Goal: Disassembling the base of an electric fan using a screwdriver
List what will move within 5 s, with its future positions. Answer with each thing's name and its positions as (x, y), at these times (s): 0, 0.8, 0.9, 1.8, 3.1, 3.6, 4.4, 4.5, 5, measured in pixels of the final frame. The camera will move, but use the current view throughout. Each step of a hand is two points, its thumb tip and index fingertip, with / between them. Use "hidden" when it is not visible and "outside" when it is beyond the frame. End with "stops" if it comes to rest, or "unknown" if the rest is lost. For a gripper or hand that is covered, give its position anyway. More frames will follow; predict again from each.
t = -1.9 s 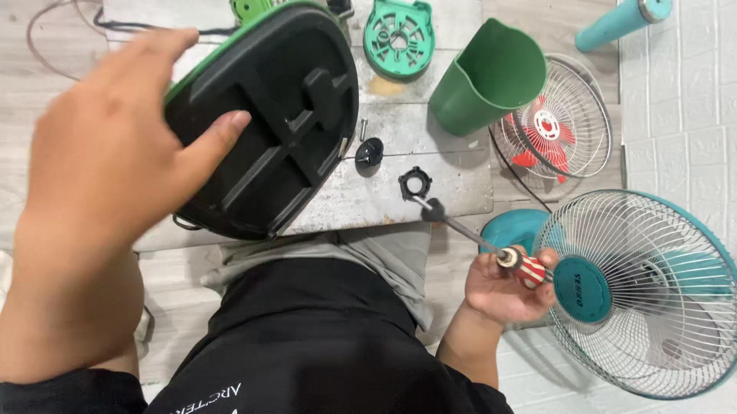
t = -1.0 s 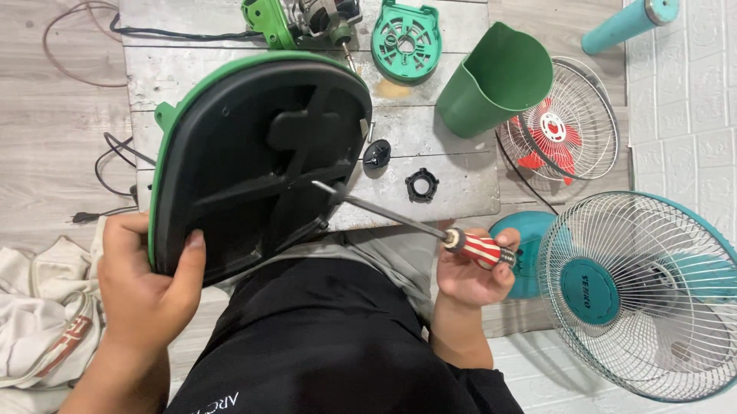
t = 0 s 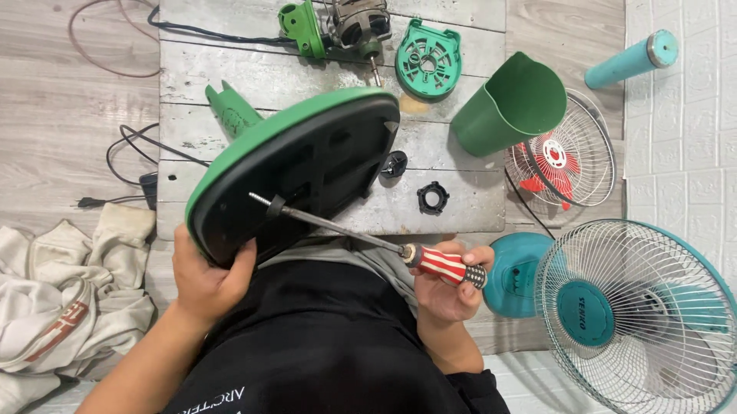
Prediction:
green fan base with black underside: (288, 170) (295, 160) (294, 157) (295, 156) (285, 158) stops
screwdriver with stars-and-stripes handle: (409, 253) (395, 273) (398, 274) (402, 277) (394, 311) (387, 328) (375, 345) (372, 346) (377, 340)
small black rubber foot with screw: (275, 207) (265, 225) (270, 225) (277, 225) (252, 237) hidden hidden hidden hidden
left hand: (249, 243)/(214, 218) (255, 208)/(213, 166) (251, 209)/(213, 165) (257, 205)/(216, 168) (265, 246)/(262, 210) (274, 222)/(263, 211) (270, 214)/(262, 203) (270, 215)/(262, 204) (268, 213)/(257, 201)
right hand: (468, 285)/(473, 259) (450, 310)/(460, 286) (453, 313)/(462, 287) (458, 317)/(466, 292) (463, 391)/(472, 353) outside/(449, 410) outside/(426, 407) outside outside/(440, 411)

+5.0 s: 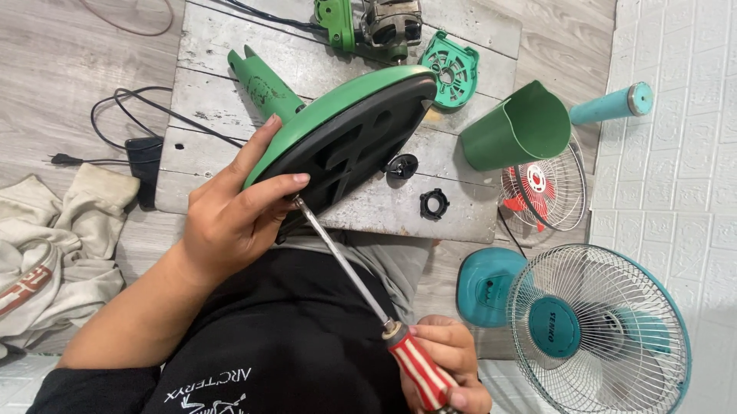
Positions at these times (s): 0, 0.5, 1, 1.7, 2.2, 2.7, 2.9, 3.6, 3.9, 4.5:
screwdriver with stars-and-stripes handle: (390, 328) (398, 316) (405, 305) (402, 309) (391, 319) (393, 313) (394, 316) (398, 313) (388, 314) (385, 325)
left hand: (298, 192)/(299, 177) (298, 188)/(302, 179) (287, 188)/(293, 175) (293, 200)/(291, 172) (243, 266)/(246, 206) (258, 380)/(273, 351) (278, 406)/(319, 399) (356, 406)/(398, 393) (313, 283)/(296, 211) (251, 194)/(274, 175)
right hand: (408, 402)/(454, 395) (426, 411)/(465, 355) outside/(489, 378) (436, 402)/(489, 381) (412, 376)/(460, 378) (408, 369)/(459, 402) (407, 386)/(463, 359) (416, 364)/(456, 399) (410, 384)/(450, 402) (410, 397)/(462, 398)

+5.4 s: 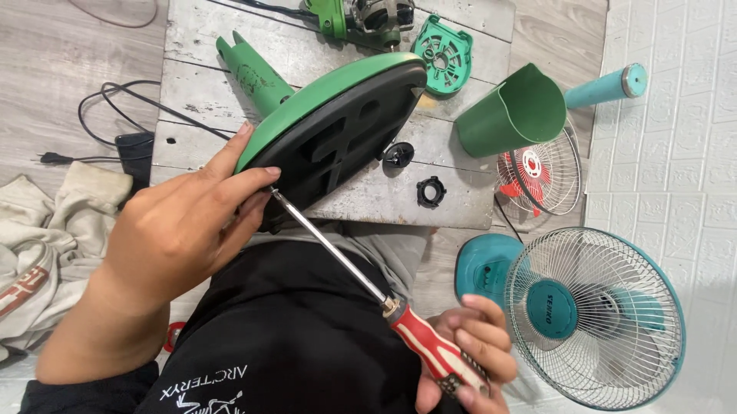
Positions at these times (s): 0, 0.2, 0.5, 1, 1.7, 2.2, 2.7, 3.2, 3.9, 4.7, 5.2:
right hand: (424, 413)/(465, 384) (423, 387)/(474, 397) (413, 383)/(483, 403) (409, 391)/(454, 406) (404, 379)/(458, 374) (422, 411)/(453, 380) (425, 401)/(462, 378) (416, 388)/(467, 369) (423, 350)/(447, 309) (430, 364)/(409, 311) (423, 366)/(407, 305)

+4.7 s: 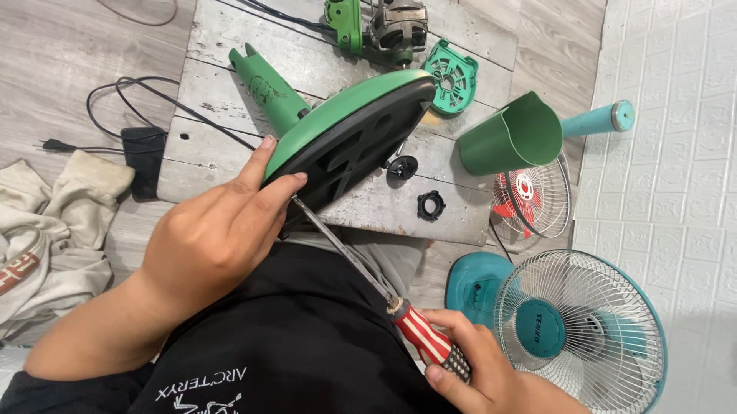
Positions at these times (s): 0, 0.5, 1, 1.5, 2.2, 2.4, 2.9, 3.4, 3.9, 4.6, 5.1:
screwdriver with stars-and-stripes handle: (395, 305) (391, 310) (394, 303) (394, 308) (387, 313) (400, 311) (395, 320) (440, 276) (463, 253) (453, 278) (457, 310)
left hand: (272, 192)/(289, 173) (277, 190)/(293, 171) (276, 195)/(293, 174) (274, 195)/(288, 177) (282, 198)/(298, 181) (282, 196)/(300, 179) (292, 205)/(308, 181) (307, 207)/(318, 182) (313, 211)/(321, 182) (314, 208)/(326, 186) (311, 207)/(315, 188)
right hand: (433, 372)/(415, 318) (426, 374)/(413, 312) (412, 354)/(418, 307) (445, 338)/(403, 306) (408, 356)/(384, 296) (438, 337)/(392, 300) (423, 367)/(392, 307) (462, 329)/(435, 260) (459, 301)/(479, 268) (501, 324)/(523, 314) (506, 370)/(526, 352)

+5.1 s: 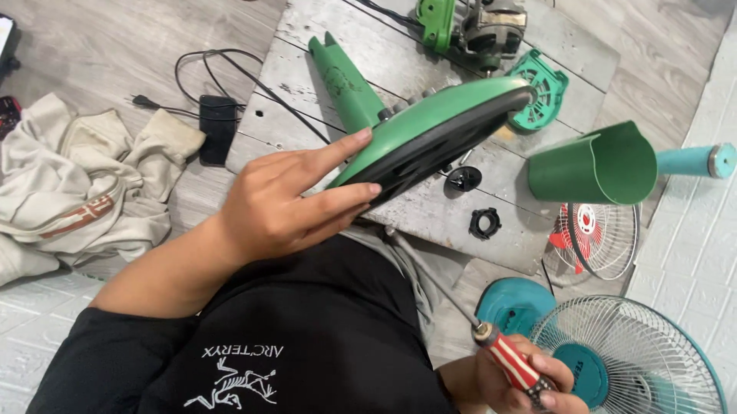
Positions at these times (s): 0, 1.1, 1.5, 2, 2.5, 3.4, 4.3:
screwdriver with stars-and-stripes handle: (481, 330) (461, 313) (445, 332) (435, 336) (448, 334) (460, 320) (455, 314)
left hand: (362, 201)/(372, 183) (353, 189)/(367, 175) (351, 179)/(368, 166) (348, 177)/(376, 160) (350, 184)/(384, 170) (347, 186)/(379, 167) (342, 186)/(382, 163)
right hand: (525, 402)/(548, 389) (497, 395)/(528, 388) (454, 396)/(499, 371) (450, 387)/(479, 394) (451, 372)/(497, 387) (485, 382)/(495, 361) (469, 377)/(488, 341)

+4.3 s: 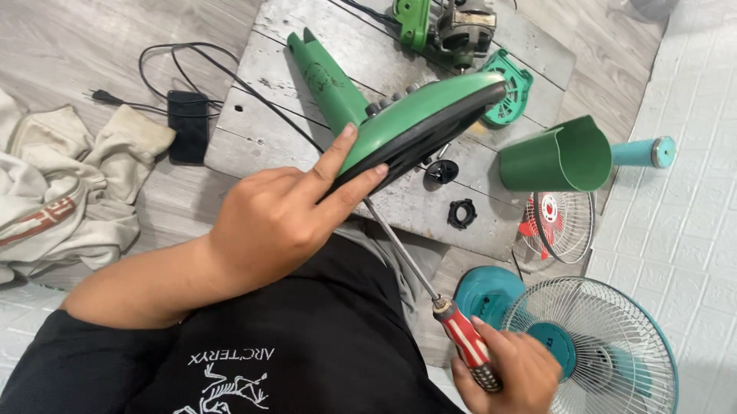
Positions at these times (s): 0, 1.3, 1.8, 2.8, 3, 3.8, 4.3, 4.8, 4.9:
screwdriver with stars-and-stripes handle: (441, 305) (425, 313) (447, 322) (450, 316) (450, 310) (450, 323) (445, 299) (447, 328) (453, 326)
left hand: (333, 183)/(373, 160) (333, 189)/(369, 162) (337, 186)/(369, 163) (338, 194)/(375, 164) (334, 194)/(372, 162) (335, 199)/(374, 161) (332, 202)/(361, 162) (348, 202)/(367, 176) (347, 199)/(365, 174)
right hand: (457, 365)/(474, 328) (445, 371)/(440, 308) (459, 378)/(491, 373) (470, 362)/(468, 321) (484, 367)/(463, 307) (477, 372)/(454, 314) (463, 339)/(447, 294) (490, 371)/(448, 309) (517, 364)/(475, 305)

